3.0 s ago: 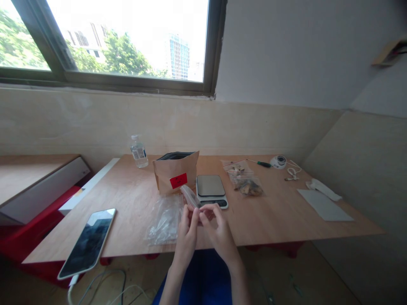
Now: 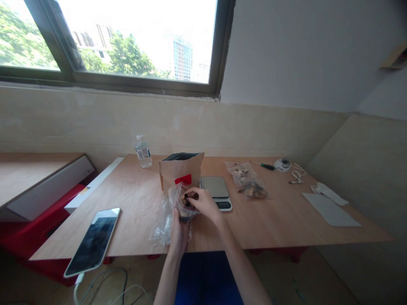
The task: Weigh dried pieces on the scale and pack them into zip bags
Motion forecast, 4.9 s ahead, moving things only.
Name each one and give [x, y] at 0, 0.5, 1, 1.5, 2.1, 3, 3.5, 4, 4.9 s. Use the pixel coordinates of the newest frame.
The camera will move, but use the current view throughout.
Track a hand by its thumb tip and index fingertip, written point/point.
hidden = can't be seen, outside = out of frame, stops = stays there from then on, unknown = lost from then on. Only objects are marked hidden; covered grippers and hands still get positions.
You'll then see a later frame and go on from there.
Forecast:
tan and black dried peel pieces: [189, 200] [193, 165] [187, 152] [184, 155] hidden hidden hidden hidden hidden
dark curved dried piece: hidden hidden hidden hidden hidden [188, 209] [186, 180] [185, 146] hidden
left hand: [177, 206]/[182, 198] [177, 205]/[183, 197] [177, 206]/[182, 197] [178, 206]/[181, 197] [178, 206]/[183, 199] [189, 213]/[184, 200] [179, 209]/[182, 205] stops
right hand: [188, 198]/[183, 195] [198, 164]/[195, 160] [186, 150]/[184, 149] [182, 156]/[179, 157] [176, 152]/[174, 154] [187, 213]/[185, 207] unknown

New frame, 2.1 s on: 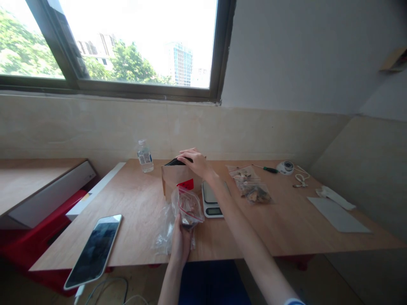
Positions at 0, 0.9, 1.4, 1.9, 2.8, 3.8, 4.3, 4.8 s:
clear zip bag with dark dried pieces: [188, 209] [191, 207] [186, 212] [189, 214] [191, 216] [197, 219] [180, 224] [177, 225]
dark curved dried piece: hidden [191, 216] [190, 185] [188, 152] hidden hidden hidden hidden
left hand: [181, 212]/[186, 204] [193, 220]/[187, 206] [183, 215]/[185, 211] [180, 215]/[183, 211] [181, 214]/[183, 212] [186, 215]/[184, 225] [172, 216]/[160, 214] [185, 226]/[184, 213]
right hand: [179, 158]/[177, 159] [191, 220]/[188, 214] unknown

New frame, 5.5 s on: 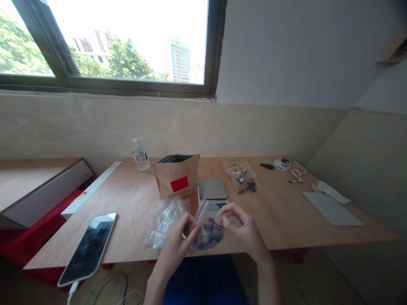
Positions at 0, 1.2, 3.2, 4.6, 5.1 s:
clear zip bag with tan and dark dried pieces: [207, 227] [198, 216] [182, 210] stops
tan dried slice: hidden hidden [190, 205] [194, 157] [183, 161]
left hand: [200, 226]/[196, 233] [201, 222]/[202, 229] [177, 213]/[178, 204] [169, 212]/[174, 203] [170, 211]/[176, 203]
right hand: [223, 215]/[221, 215] [205, 218]/[203, 223] [184, 211]/[181, 200] [193, 162]/[189, 155] [184, 163]/[177, 160]

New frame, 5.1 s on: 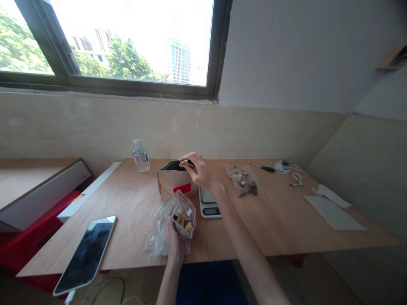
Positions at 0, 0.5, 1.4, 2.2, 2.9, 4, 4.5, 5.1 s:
clear zip bag with tan and dark dried pieces: [182, 215] [182, 215] [187, 211] [189, 208] [181, 213] [177, 213] stops
bunch of tan dried pieces: [186, 224] [185, 223] [188, 221] [189, 218] [185, 213] [196, 156] [175, 162] [176, 162]
left hand: [171, 215]/[177, 206] [172, 215]/[177, 207] [187, 224]/[181, 206] [182, 214]/[180, 205] [170, 214]/[175, 208] stops
right hand: [186, 165]/[179, 162] [185, 169]/[183, 164] [189, 218]/[182, 214] [186, 214]/[184, 207] [182, 211]/[184, 201] [195, 158]/[198, 152] [176, 168]/[170, 164] [181, 161]/[176, 162]

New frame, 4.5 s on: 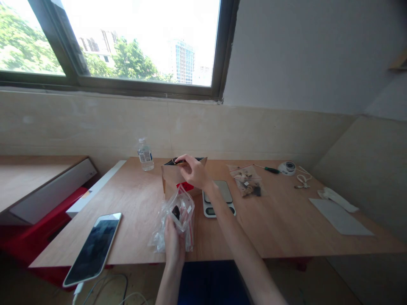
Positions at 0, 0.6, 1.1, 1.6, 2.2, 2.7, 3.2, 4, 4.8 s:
clear zip bag with tan and dark dried pieces: [181, 211] [180, 210] [178, 211] [178, 213] [180, 211] [188, 206] [192, 210] [190, 222] [175, 223]
small dark dried piece: [176, 213] [176, 212] [178, 208] [186, 211] [188, 160] hidden hidden hidden hidden
left hand: [175, 214]/[177, 206] [176, 213]/[178, 205] [172, 212]/[178, 204] [170, 213]/[176, 206] [171, 214]/[174, 205] [177, 212]/[180, 207] [185, 215]/[176, 205] [186, 215]/[185, 217] [186, 227]/[186, 216]
right hand: [181, 167]/[175, 163] [186, 160]/[181, 162] [185, 202]/[176, 206] [180, 215]/[181, 213] [188, 159]/[184, 161] [190, 198]/[192, 193] [199, 194]/[193, 196] [199, 209]/[192, 209] [249, 193]/[247, 188]

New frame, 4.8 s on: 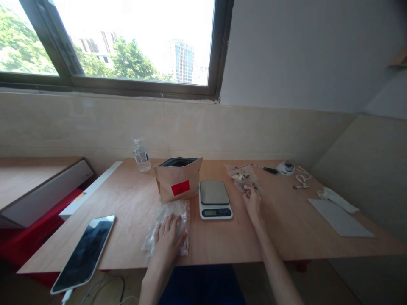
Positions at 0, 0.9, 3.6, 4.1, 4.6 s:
clear zip bag with mixed dried pieces: [247, 184] [205, 234] hidden [182, 216] hidden
curled tan and black dried pieces: hidden hidden [187, 206] [185, 196] [192, 177]
left hand: [182, 230]/[181, 219] [204, 231]/[201, 234] unknown
right hand: [246, 194]/[245, 188] [217, 219]/[223, 216] [182, 214]/[180, 203] [185, 198]/[185, 186] [195, 180]/[200, 169]

